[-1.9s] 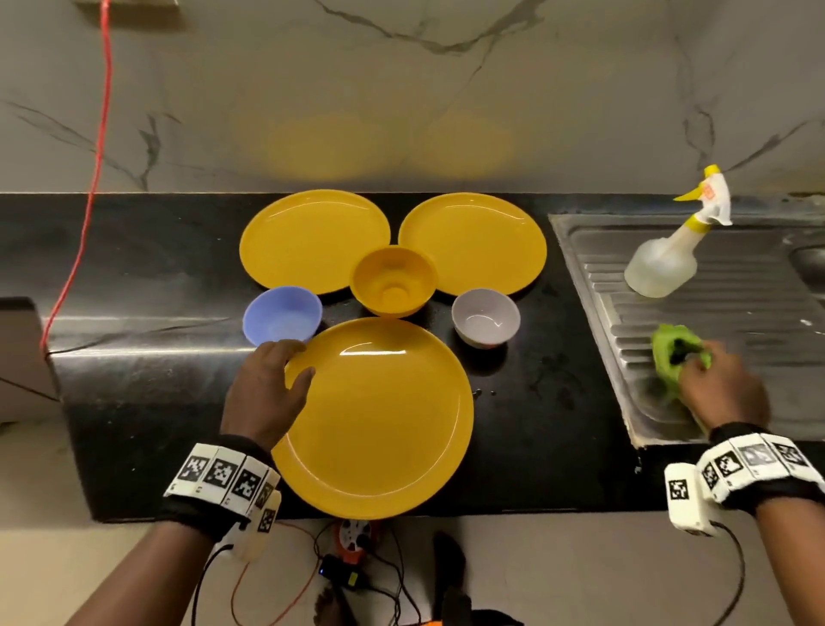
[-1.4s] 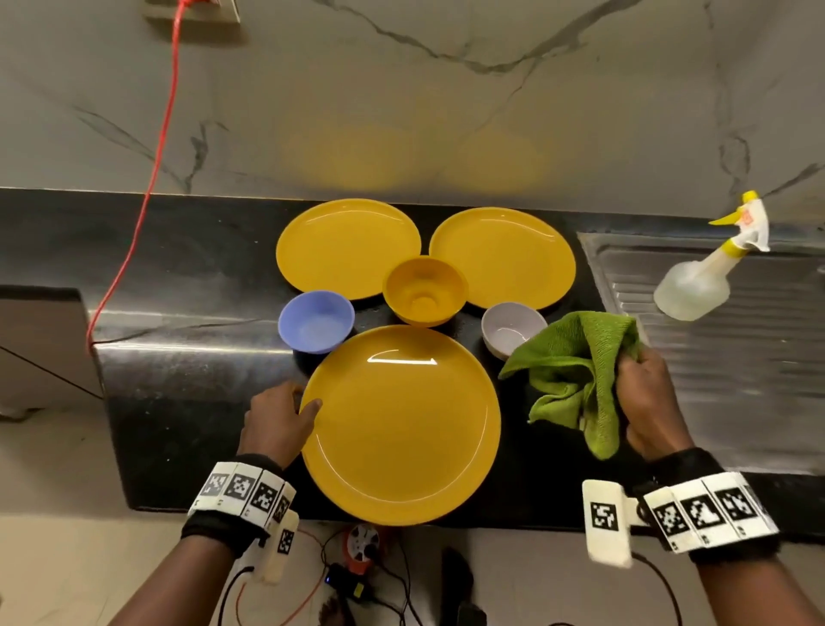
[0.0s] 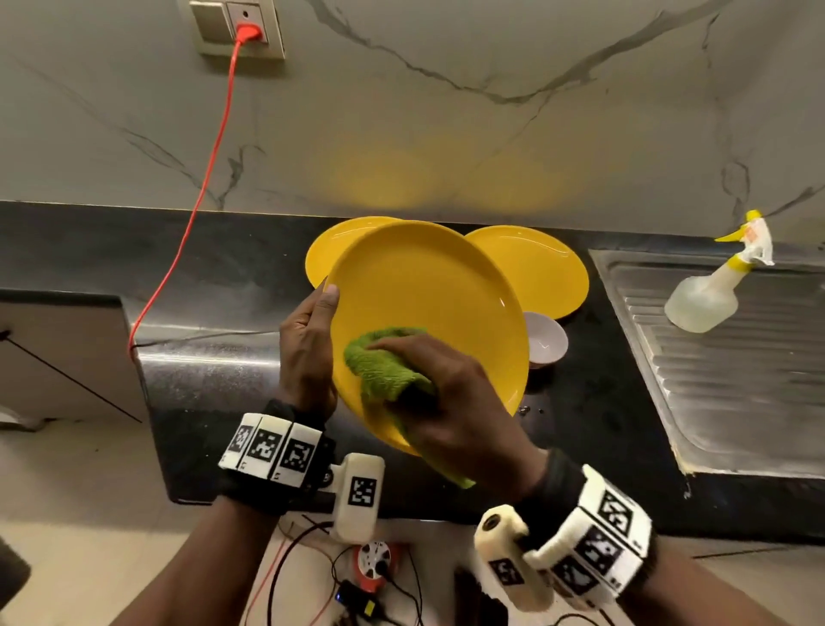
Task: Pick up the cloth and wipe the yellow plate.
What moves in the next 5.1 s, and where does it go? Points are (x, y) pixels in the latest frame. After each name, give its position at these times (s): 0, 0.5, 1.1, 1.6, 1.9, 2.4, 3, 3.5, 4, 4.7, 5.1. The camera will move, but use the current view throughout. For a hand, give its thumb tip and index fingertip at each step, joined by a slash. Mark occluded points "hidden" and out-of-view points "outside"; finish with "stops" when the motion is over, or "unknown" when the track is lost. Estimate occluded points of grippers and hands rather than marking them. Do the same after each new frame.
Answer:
green cloth: (387, 372) (369, 379) (364, 343) (364, 336) (377, 318) (377, 333) (379, 328) (385, 311) (383, 327) (369, 353) (377, 327)
large yellow plate: (428, 333) (425, 339) (405, 318) (411, 309) (428, 327) (426, 341) (431, 348) (437, 337) (436, 344) (427, 333) (430, 331)
left hand: (332, 286)/(350, 277) (335, 288)/(350, 266) (301, 263)/(350, 245) (312, 254)/(356, 229) (372, 261)/(388, 252) (329, 276)/(371, 259) (338, 277)/(382, 279) (340, 277)/(381, 259) (343, 282)/(381, 263) (323, 264)/(360, 252) (340, 265)/(374, 260)
right hand: (382, 392)/(372, 345) (342, 367)/(342, 351) (360, 388)/(343, 314) (345, 366)/(341, 308) (374, 324)/(371, 270) (363, 307)/(374, 295) (367, 299)/(374, 285) (372, 276)/(383, 268) (367, 297)/(373, 281) (364, 344)/(357, 332) (370, 303)/(369, 281)

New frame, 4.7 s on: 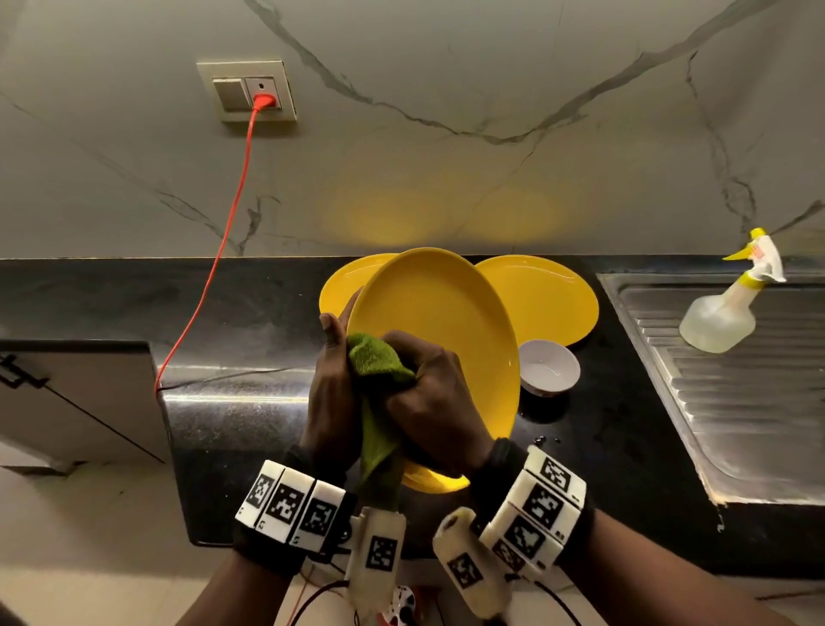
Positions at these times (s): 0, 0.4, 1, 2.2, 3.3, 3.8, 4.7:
green cloth: (376, 390) (384, 364) (389, 379) (394, 393) (401, 390) (401, 394) (412, 336)
large yellow plate: (432, 368) (434, 366) (441, 371) (441, 361) (451, 376) (455, 371) (463, 370)
left hand: (330, 308)/(366, 293) (346, 307)/(379, 300) (337, 292)/(378, 299) (351, 302)/(391, 283) (360, 310)/(426, 304) (360, 299)/(401, 283) (400, 311)/(415, 296)
right hand: (372, 381)/(364, 369) (376, 341)/(375, 320) (386, 361)/(372, 343) (393, 382)/(375, 359) (393, 376)/(384, 348) (396, 383)/(383, 353) (401, 341)/(407, 300)

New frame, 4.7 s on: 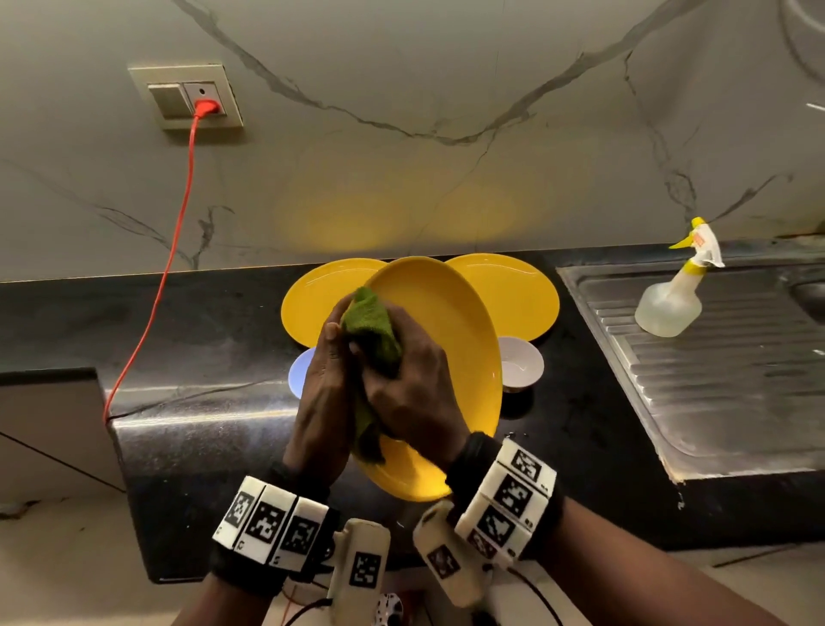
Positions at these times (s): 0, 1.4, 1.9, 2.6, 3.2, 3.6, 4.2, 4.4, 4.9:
green cloth: (369, 346) (439, 271) (456, 334) (470, 327) (460, 275) (426, 284) (453, 313) (419, 314) (442, 278)
large yellow plate: (421, 377) (411, 365) (385, 361) (407, 332) (456, 327) (432, 335) (410, 340) (418, 335) (423, 344)
left hand: (352, 322)/(370, 305) (317, 311)/(332, 278) (293, 324)/(306, 281) (338, 292)/(331, 264) (374, 285)/(386, 261) (347, 292)/(364, 264) (331, 300)/(342, 267) (334, 299)/(343, 265) (335, 296)/(347, 270)
right hand: (357, 351)/(361, 309) (412, 281)/(421, 246) (454, 329)/(451, 298) (473, 329)/(465, 296) (446, 283)/(444, 247) (424, 306)/(419, 257) (452, 307)/(452, 267) (413, 334)/(411, 283) (434, 278)/(431, 241)

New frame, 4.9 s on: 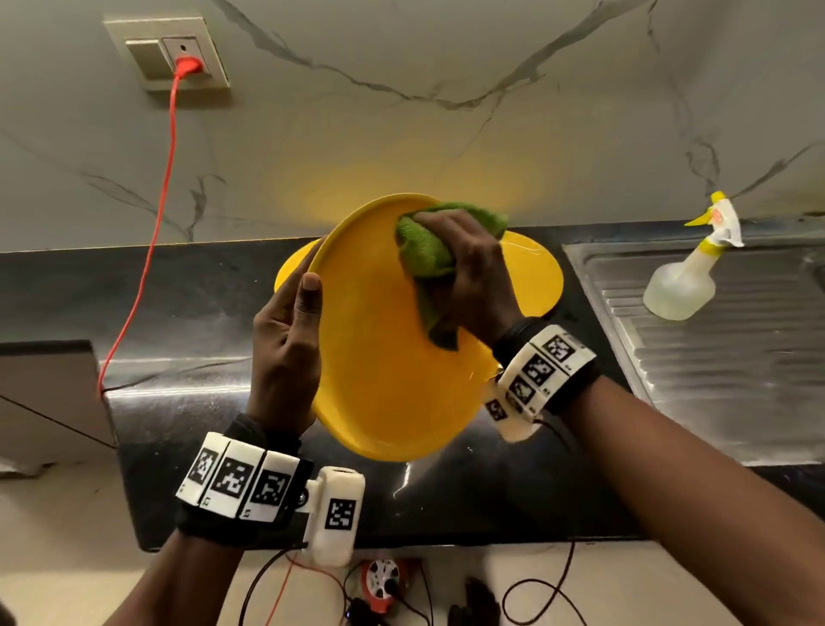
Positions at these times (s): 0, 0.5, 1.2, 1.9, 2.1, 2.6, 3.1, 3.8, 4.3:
green cloth: (432, 256) (434, 276) (440, 274) (365, 397) (340, 377) (431, 302) (348, 386) (367, 407) (335, 392)
large yellow plate: (404, 327) (400, 325) (393, 335) (379, 298) (381, 299) (366, 302) (370, 285) (353, 268) (352, 269)
left hand: (307, 274)/(323, 245) (315, 285)/(327, 247) (317, 284)/(320, 246) (302, 271)/(293, 234) (289, 277)/(290, 239) (280, 285)/(268, 240) (284, 272)/(278, 232) (281, 254)/(260, 221) (272, 243)/(271, 222)
right hand: (423, 255)/(420, 215) (432, 281)/(434, 233) (431, 263)/(428, 227) (344, 406)/(355, 349) (314, 392)/(319, 320) (423, 312)/(422, 259) (334, 396)/(322, 334) (351, 403)/(339, 365) (325, 399)/(311, 345)

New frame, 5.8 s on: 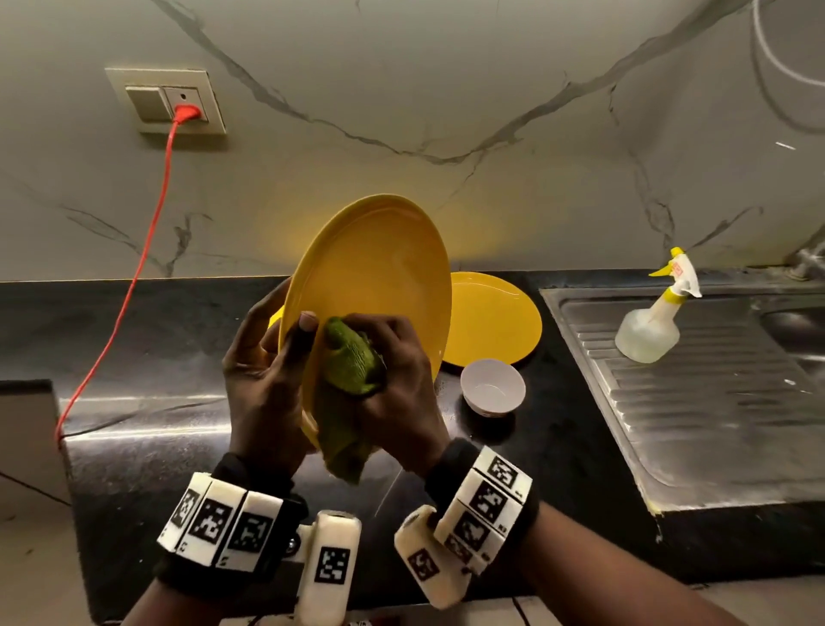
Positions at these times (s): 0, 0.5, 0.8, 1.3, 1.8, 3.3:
green cloth: (348, 382) (314, 411) (360, 451) (441, 320) (355, 286) (354, 312)
large yellow plate: (366, 323) (357, 328) (353, 325) (386, 334) (386, 361) (369, 345)
left hand: (308, 314)/(296, 276) (288, 310)/(294, 288) (290, 319)/(283, 289) (341, 335)/(329, 294) (318, 331)/(321, 292) (308, 326)/(316, 287)
right hand: (329, 378)/(342, 322) (293, 424)/(300, 360) (346, 450)/(337, 410) (441, 312)/(448, 291) (342, 303)/(356, 253) (338, 319)/(354, 274)

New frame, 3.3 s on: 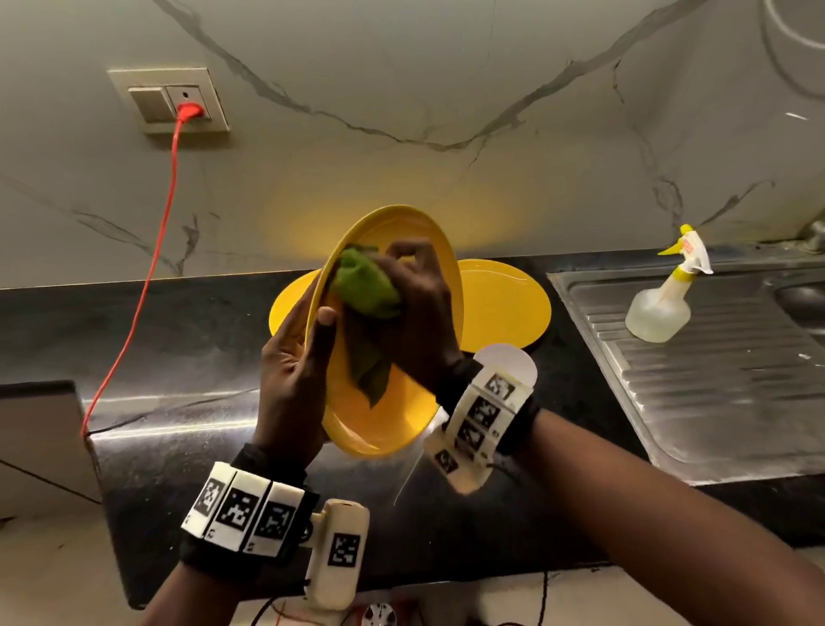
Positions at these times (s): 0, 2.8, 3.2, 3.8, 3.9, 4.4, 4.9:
green cloth: (366, 299) hidden (399, 361) (497, 259) (503, 263) (480, 279) (386, 314)
large yellow plate: (384, 330) hidden (313, 272) (354, 265) (361, 289) (382, 359) (383, 372)

